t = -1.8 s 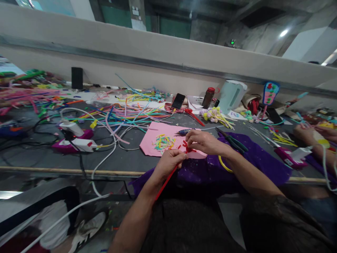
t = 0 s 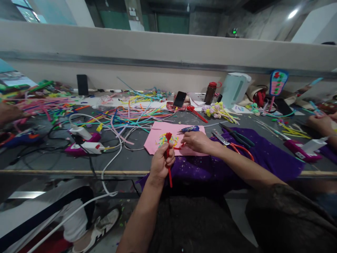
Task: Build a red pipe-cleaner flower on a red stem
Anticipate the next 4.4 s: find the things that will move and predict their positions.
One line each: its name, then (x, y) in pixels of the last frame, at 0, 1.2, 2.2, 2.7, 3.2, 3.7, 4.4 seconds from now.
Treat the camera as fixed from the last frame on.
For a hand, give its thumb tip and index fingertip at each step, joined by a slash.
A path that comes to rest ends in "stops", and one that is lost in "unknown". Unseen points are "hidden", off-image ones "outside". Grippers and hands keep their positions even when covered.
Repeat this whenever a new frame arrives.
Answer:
red pipe-cleaner flower on stem: (168, 153) (174, 155) (181, 154) (179, 154) (178, 155) (176, 156) (179, 156)
left hand: (170, 144)/(173, 146) (178, 145)/(180, 148) (186, 141)/(187, 145) (184, 141)/(183, 145) (181, 142)/(181, 146) (178, 142)/(178, 146) (185, 144)/(183, 148)
right hand: (186, 145)/(183, 145) (195, 137)/(193, 138) (188, 139)/(187, 139) (189, 140)/(188, 140) (184, 150)/(184, 148) (194, 136)/(191, 135) (187, 145)/(187, 146)

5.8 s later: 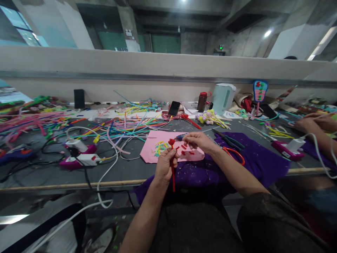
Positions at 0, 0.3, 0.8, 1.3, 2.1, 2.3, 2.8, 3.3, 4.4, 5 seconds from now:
blue hot glue gun: (182, 137) (189, 137) (187, 137) (190, 127) (197, 130) (196, 137) (190, 142) stops
right hand: (186, 139)/(184, 141) (193, 132)/(192, 134) (192, 141)/(195, 141) (194, 131)/(197, 132) (199, 144)/(201, 140) (201, 146)/(199, 148) (197, 149)/(199, 147) stops

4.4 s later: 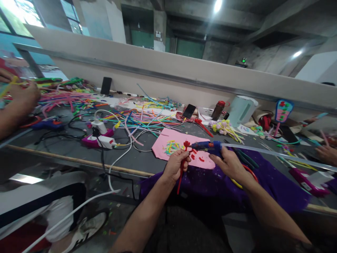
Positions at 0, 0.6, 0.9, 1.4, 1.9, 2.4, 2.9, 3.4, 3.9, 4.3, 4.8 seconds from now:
blue hot glue gun: (210, 147) (211, 146) (212, 137) (201, 145) (197, 144) stops
left hand: (190, 152)/(187, 156) (190, 152)/(187, 157) (189, 152)/(188, 157) (189, 153)/(188, 158) (191, 153)/(190, 158) (194, 155)/(194, 159) (195, 156)/(195, 161) (196, 157)/(195, 161) (195, 156)/(195, 160) (190, 154)/(193, 157) (189, 154)/(193, 158)
right hand: (211, 155)/(214, 154) (211, 154)/(213, 152) (213, 143)/(216, 150) (206, 145)/(206, 146) (196, 153)/(195, 155) (200, 149)/(200, 150) (199, 149)/(199, 151) (198, 149)/(199, 151) (198, 148)/(197, 150) (204, 146)/(200, 147) (198, 152)/(195, 142)

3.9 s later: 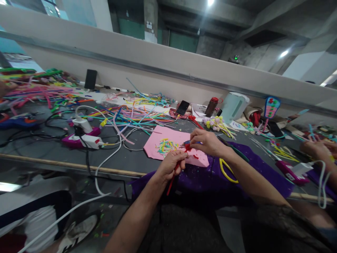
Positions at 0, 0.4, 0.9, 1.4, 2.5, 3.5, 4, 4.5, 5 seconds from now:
red pipe-cleaner flower on stem: (177, 167) (176, 165) (176, 166) (178, 166) (180, 163) (184, 167) (184, 166) (185, 170) (186, 160)
blue hot glue gun: (187, 143) (187, 143) (187, 143) (187, 143) (187, 143) (187, 143) (198, 141) (202, 136) (204, 136)
left hand: (188, 154)/(188, 158) (184, 152)/(186, 155) (183, 152)/(187, 156) (185, 154)/(188, 157) (177, 147)/(182, 148) (181, 152)/(181, 153) (185, 151)/(184, 153) (189, 154)/(187, 156) (184, 149)/(183, 146)
right hand: (191, 146)/(191, 147) (197, 144)/(194, 145) (192, 150)/(189, 140) (187, 142)/(182, 140) (185, 159)/(185, 164) (183, 163)/(183, 170) (200, 146)/(203, 147) (204, 139)/(205, 143) (204, 139)/(205, 142)

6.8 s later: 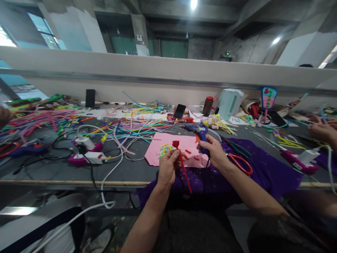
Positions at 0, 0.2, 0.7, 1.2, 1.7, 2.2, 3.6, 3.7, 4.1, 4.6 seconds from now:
red pipe-cleaner flower on stem: (183, 165) (180, 171) (175, 172) (176, 173) (177, 172) (181, 169) stops
blue hot glue gun: (201, 133) (204, 131) (204, 130) (206, 138) (209, 138) (208, 141) (206, 151) stops
left hand: (179, 151)/(179, 153) (179, 152)/(180, 153) (177, 152)/(179, 154) (178, 155)/(178, 155) (182, 157)/(184, 155) (185, 153)/(184, 156) stops
right hand: (200, 142)/(201, 141) (202, 140)/(203, 140) (203, 143)/(204, 139) (205, 148)/(203, 146) (205, 151)/(201, 150) (205, 151)/(204, 152) (205, 159)/(204, 154) stops

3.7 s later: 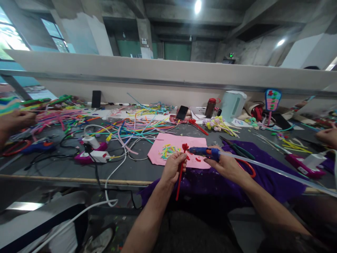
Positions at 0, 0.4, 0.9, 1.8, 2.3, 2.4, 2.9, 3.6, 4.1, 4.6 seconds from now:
blue hot glue gun: (207, 153) (208, 152) (208, 151) (210, 151) (209, 152) (209, 151) (209, 151) (205, 137) (194, 143) (195, 144)
right hand: (206, 160)/(206, 156) (207, 160)/(207, 155) (206, 159)/(205, 155) (208, 159)/(208, 154) (208, 158)/(208, 155) (208, 159)/(208, 156) (207, 158)/(208, 156) (204, 144)/(207, 146) (197, 144)/(203, 147) (183, 156)/(186, 159)

